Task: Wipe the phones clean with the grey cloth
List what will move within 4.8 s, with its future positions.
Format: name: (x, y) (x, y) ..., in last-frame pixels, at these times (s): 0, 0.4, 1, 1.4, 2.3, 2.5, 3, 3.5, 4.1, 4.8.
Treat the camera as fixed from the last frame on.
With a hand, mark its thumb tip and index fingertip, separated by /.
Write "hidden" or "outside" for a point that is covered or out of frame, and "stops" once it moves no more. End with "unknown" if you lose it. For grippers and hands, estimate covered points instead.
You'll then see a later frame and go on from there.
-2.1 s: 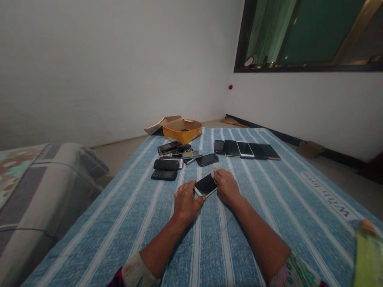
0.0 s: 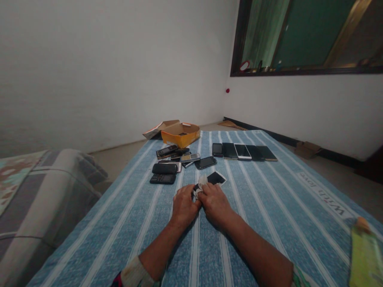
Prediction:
grey cloth: (201, 183) (199, 184) (214, 176) (217, 175) (213, 176) (212, 179) (209, 182) (218, 179) (215, 176) (206, 178)
right hand: (201, 198)/(196, 195) (199, 195)/(195, 192) (214, 186)/(210, 184) (217, 185)/(213, 184) (215, 183)/(211, 184) (213, 186)/(210, 186) (209, 196)/(205, 193) (218, 191)/(213, 189) (215, 184)/(212, 185) (206, 189)/(204, 189)

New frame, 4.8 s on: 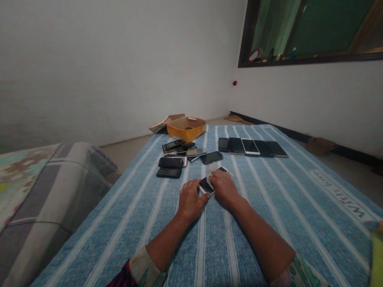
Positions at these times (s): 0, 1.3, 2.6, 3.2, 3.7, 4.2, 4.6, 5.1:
grey cloth: (211, 173) (212, 169) (211, 178) (202, 179) (204, 177) (217, 170) (218, 170) (219, 174)
right hand: (212, 184)/(209, 184) (211, 181)/(210, 182) (212, 191)/(209, 187) (203, 188)/(200, 186) (204, 186)/(201, 186) (216, 179)/(214, 178) (216, 179)/(214, 179) (213, 187)/(213, 185)

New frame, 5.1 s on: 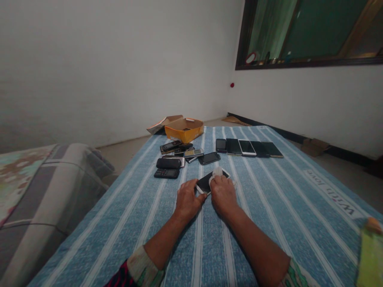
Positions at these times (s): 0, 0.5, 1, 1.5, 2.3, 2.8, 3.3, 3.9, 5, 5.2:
grey cloth: (216, 175) (206, 180) (200, 178) (200, 177) (211, 170) (219, 171) (221, 175) (217, 175) (202, 179) (216, 174)
right hand: (210, 188)/(210, 185) (204, 191)/(203, 189) (200, 187)/(197, 187) (200, 186)/(197, 185) (210, 180)/(208, 179) (215, 181)/(213, 180) (218, 188)/(215, 185) (216, 190)/(212, 186) (205, 188)/(202, 188) (216, 179)/(213, 181)

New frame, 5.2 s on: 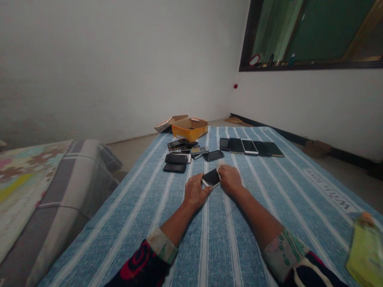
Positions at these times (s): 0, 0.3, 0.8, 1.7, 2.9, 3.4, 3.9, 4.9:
grey cloth: (220, 169) (208, 177) (207, 177) (213, 180) (215, 174) (215, 171) (205, 175) (217, 169)
white smartphone with black screen: (214, 177) (221, 172) (221, 172) (222, 173) (218, 176) (215, 177) (218, 173) (214, 178)
right hand: (220, 174)/(217, 176) (211, 185)/(208, 184) (208, 183)/(207, 185) (216, 185)/(210, 187) (217, 182)/(213, 181) (217, 181)/(213, 182) (207, 184)/(203, 184) (219, 177)/(215, 177)

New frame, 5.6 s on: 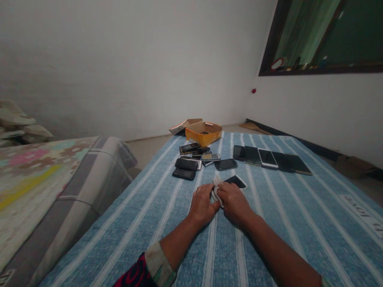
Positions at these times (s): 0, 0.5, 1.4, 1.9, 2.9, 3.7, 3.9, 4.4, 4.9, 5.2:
grey cloth: (217, 189) (219, 185) (220, 189) (216, 190) (230, 188) (226, 188) (227, 188) (231, 192) (219, 187) (215, 188)
right hand: (222, 197)/(217, 196) (223, 195)/(219, 193) (219, 200)/(214, 197) (217, 201)/(211, 200) (230, 193)/(228, 190) (223, 198)/(223, 197) (223, 197)/(223, 196) (234, 191)/(231, 189) (218, 199)/(215, 194) (215, 196)/(211, 192)

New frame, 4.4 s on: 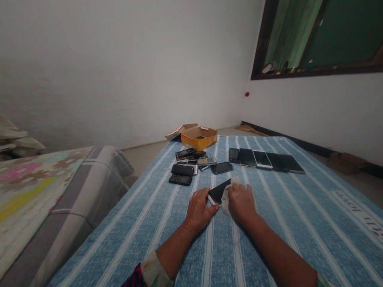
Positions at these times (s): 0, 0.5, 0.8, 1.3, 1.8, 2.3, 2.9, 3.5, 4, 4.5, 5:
grey cloth: (228, 195) (216, 191) (212, 192) (212, 192) (227, 184) (229, 191) (228, 191) (221, 193) (229, 189) (223, 191) (233, 191)
left hand: (215, 207)/(212, 190) (213, 205)/(212, 190) (215, 203)/(213, 190) (215, 204)/(214, 192) (214, 207)/(212, 189) (214, 207)/(212, 190) (215, 207)/(212, 190) (215, 206)/(213, 190) (215, 208)/(213, 190) (215, 206)/(215, 192) (218, 209)/(218, 197)
right hand: (230, 194)/(228, 193) (215, 204)/(212, 198) (212, 200)/(208, 197) (212, 198)/(209, 195) (227, 191)/(224, 190) (231, 190)/(228, 189) (226, 197)/(225, 194) (221, 201)/(219, 198) (233, 192)/(227, 189) (223, 198)/(220, 195) (238, 190)/(233, 188)

